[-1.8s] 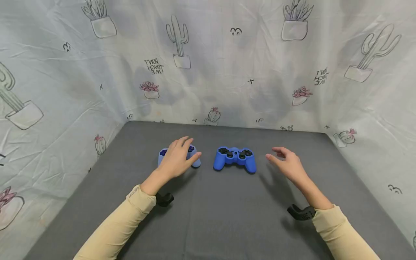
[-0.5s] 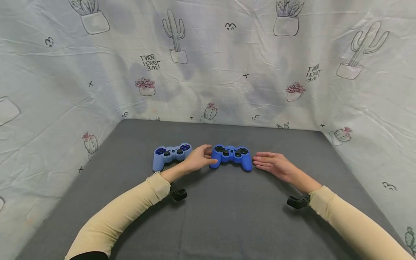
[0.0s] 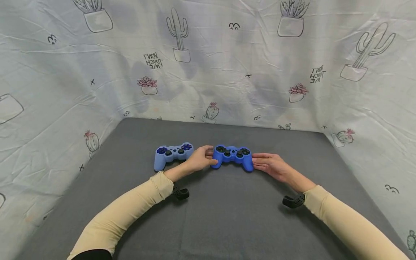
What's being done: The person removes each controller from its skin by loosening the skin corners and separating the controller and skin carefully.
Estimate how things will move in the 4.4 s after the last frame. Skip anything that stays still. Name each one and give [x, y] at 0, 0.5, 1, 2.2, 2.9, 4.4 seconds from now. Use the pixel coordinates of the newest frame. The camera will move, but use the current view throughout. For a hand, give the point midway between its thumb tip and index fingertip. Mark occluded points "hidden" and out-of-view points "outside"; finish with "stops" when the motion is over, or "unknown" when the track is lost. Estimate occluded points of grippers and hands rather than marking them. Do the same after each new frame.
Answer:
black game controller in bright blue silicone skin: [233, 155] [233, 156] [233, 156] [233, 162] [234, 163] [235, 168]
left hand: [214, 155] [215, 156] [215, 158] [214, 163] [214, 163] [224, 159]

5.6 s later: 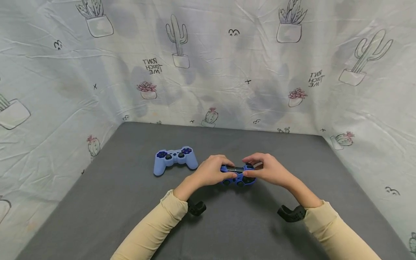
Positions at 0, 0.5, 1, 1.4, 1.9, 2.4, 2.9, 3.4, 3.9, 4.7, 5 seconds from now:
right hand: [242, 168] [240, 173] [239, 173] [239, 171] [240, 168] [242, 166] [243, 166] [244, 166] [253, 168] [269, 177] [272, 180]

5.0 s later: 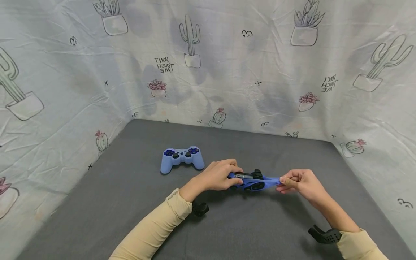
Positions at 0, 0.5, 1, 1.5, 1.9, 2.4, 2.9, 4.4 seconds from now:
right hand: [279, 183] [270, 185] [263, 181] [248, 177] [244, 180] stops

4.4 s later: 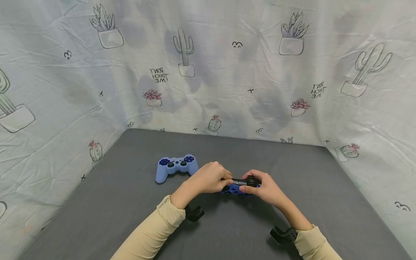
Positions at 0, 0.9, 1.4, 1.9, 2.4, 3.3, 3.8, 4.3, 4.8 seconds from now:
left hand: [231, 184] [233, 183] [232, 177] [230, 172] [225, 171] [214, 174] [209, 176] [210, 181] [211, 176]

